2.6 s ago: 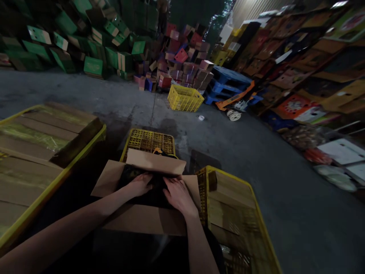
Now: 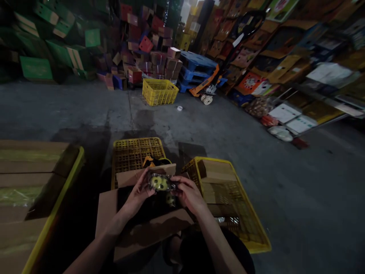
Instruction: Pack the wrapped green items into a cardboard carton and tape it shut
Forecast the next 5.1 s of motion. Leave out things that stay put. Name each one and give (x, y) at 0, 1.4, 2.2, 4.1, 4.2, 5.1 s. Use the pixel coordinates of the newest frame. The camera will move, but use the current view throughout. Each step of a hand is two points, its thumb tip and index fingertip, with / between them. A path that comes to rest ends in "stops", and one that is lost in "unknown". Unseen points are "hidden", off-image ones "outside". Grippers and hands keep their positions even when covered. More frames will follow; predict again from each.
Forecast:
plastic-wrapped green item with dark spots: (160, 183) (160, 189) (160, 185) (167, 187) (167, 192) hidden
left hand: (155, 189)/(151, 169) (152, 188)/(155, 183) (153, 193)/(157, 179) (153, 202)/(154, 197) (152, 199)/(153, 195) (143, 183)/(142, 181)
right hand: (176, 184)/(172, 179) (172, 183)/(170, 174) (170, 183)/(164, 183) (171, 189)/(168, 185) (171, 190)/(168, 186) (164, 198)/(159, 188)

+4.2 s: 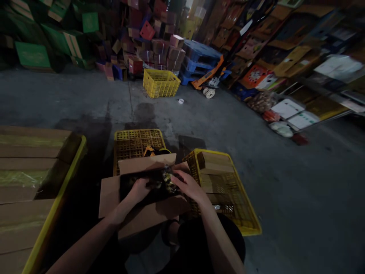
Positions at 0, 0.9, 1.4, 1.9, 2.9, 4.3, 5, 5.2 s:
plastic-wrapped green item with dark spots: (168, 178) hidden hidden hidden (172, 187) (172, 187) (172, 187) hidden
plastic-wrapped green item with dark spots: hidden (156, 171) (159, 174) (164, 173) (164, 176) (165, 172) (162, 176) (162, 179)
left hand: (154, 186)/(155, 182) (146, 169)/(144, 168) (147, 170)/(149, 162) (157, 176)/(157, 165) (162, 185)/(161, 167) (159, 179)/(160, 168) (157, 175)/(158, 173) (153, 171)/(157, 172)
right hand: (172, 176)/(169, 173) (165, 184)/(160, 175) (167, 173)/(165, 173) (173, 169)/(169, 170) (177, 175)/(170, 166) (175, 174)/(171, 170) (173, 175)/(173, 159) (167, 184)/(164, 170)

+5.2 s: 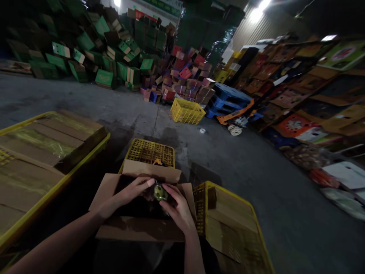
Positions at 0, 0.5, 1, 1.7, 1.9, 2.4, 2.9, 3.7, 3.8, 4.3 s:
plastic-wrapped green item with dark spots: (160, 193) (162, 201) (157, 202) hidden hidden hidden hidden hidden hidden hidden
left hand: (154, 180)/(157, 185) (147, 198)/(150, 199) (138, 207)/(140, 210) (153, 181)/(151, 180) (155, 180)/(154, 179) (158, 188)/(161, 180) (158, 180)/(159, 184) (155, 179)/(160, 172) (155, 185)/(161, 173) (155, 184)/(160, 176)
right hand: (163, 200)/(165, 183) (171, 190)/(168, 188) (164, 202)/(158, 197) (168, 195)/(164, 188) (173, 192)/(168, 184) (167, 194)/(167, 187) (173, 186)/(174, 186) (171, 189)/(171, 178) (172, 189)/(172, 178) (174, 189)/(172, 183)

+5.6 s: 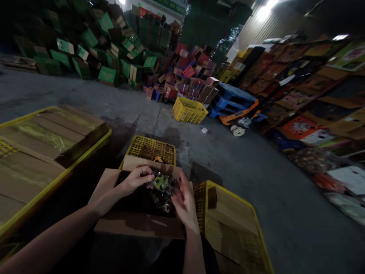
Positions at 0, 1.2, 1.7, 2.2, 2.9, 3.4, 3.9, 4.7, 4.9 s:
plastic-wrapped green item with dark spots: (161, 183) (161, 185) (162, 199) (164, 196) hidden hidden hidden hidden hidden
plastic-wrapped green item with dark spots: hidden hidden hidden hidden (144, 189) (165, 190) (164, 192) (167, 187) (165, 184)
left hand: (154, 176)/(151, 177) (158, 189)/(163, 185) (150, 169)/(154, 167) (133, 184)/(138, 181) (140, 194)/(148, 183) (161, 191)/(165, 179) (163, 184)/(164, 185) (159, 181)/(157, 181) (158, 179)/(156, 179)
right hand: (174, 190)/(177, 173) (165, 194)/(172, 172) (167, 190)/(161, 188) (165, 190)/(161, 183) (167, 193)/(163, 186) (174, 196)/(173, 181) (175, 197)/(172, 189) (185, 188)/(184, 177) (174, 195)/(179, 177)

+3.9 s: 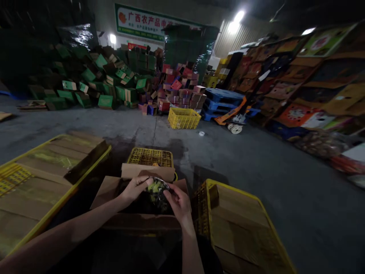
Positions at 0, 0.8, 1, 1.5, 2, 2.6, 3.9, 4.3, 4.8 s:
plastic-wrapped green item with dark spots: (156, 187) (159, 183) stops
left hand: (154, 179)/(157, 182) (151, 178)/(152, 180) (150, 176)/(150, 178) (149, 182)/(150, 171) (150, 178)/(151, 179) (150, 176)/(148, 183) (149, 179)/(150, 170) (153, 182)/(153, 173) (150, 183)/(153, 174)
right hand: (166, 189)/(164, 184) (175, 181)/(174, 173) (166, 188)/(169, 173) (169, 184)/(167, 177) (170, 183)/(167, 179) (170, 182)/(167, 177) (168, 190)/(165, 175) (165, 189)/(164, 175) (168, 185)/(167, 174)

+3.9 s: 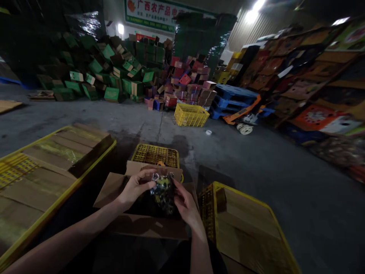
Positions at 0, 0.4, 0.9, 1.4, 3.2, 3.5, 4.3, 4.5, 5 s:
plastic-wrapped green item with dark spots: (163, 183) (163, 184) (163, 184) (164, 187) (169, 187) (172, 191) hidden hidden hidden
left hand: (156, 182)/(156, 171) (159, 186)/(159, 175) (157, 187)/(159, 176) (155, 180)/(157, 185) (145, 193)/(147, 197) unknown
right hand: (174, 195)/(172, 178) (171, 194)/(170, 178) (176, 191)/(175, 178) (177, 186)/(174, 185) (179, 187)/(174, 180) (182, 188)/(176, 181) (170, 192)/(169, 180) (173, 189)/(171, 180) (171, 190)/(169, 188)

